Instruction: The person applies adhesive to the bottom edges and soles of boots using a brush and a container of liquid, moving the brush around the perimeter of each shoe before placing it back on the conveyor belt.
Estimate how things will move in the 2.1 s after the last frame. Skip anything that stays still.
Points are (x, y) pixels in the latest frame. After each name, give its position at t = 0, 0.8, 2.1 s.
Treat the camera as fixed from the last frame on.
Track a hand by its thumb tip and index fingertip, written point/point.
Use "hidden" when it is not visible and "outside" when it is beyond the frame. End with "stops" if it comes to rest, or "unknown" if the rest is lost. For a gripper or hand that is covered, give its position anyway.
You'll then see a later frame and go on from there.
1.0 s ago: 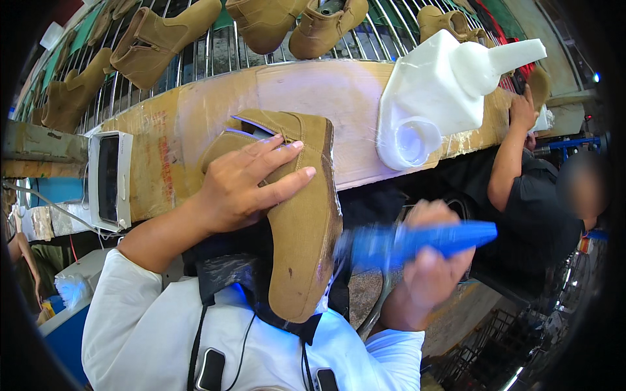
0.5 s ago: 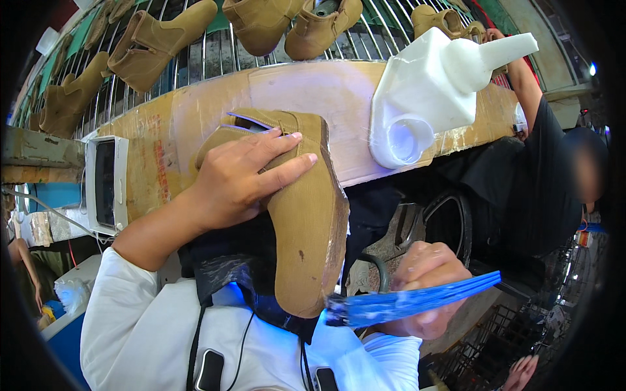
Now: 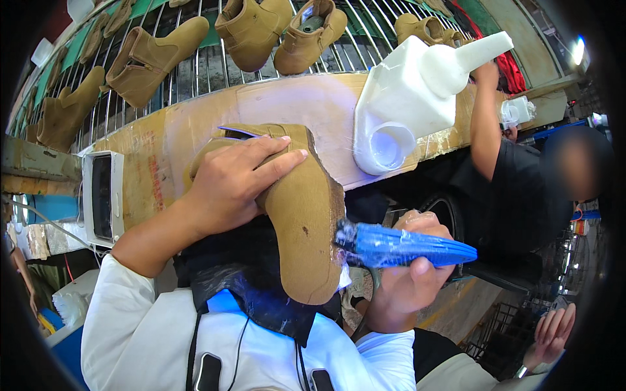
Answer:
tan suede ankle boot: (295, 200) (332, 163) (285, 198)
blue glue brush: (404, 246) (448, 244) (412, 171)
left hand: (274, 190)/(301, 154) (287, 164)/(319, 110) (267, 233)/(272, 147)
right hand: (421, 266)/(407, 239) (436, 267)/(461, 238) (408, 172)/(410, 169)

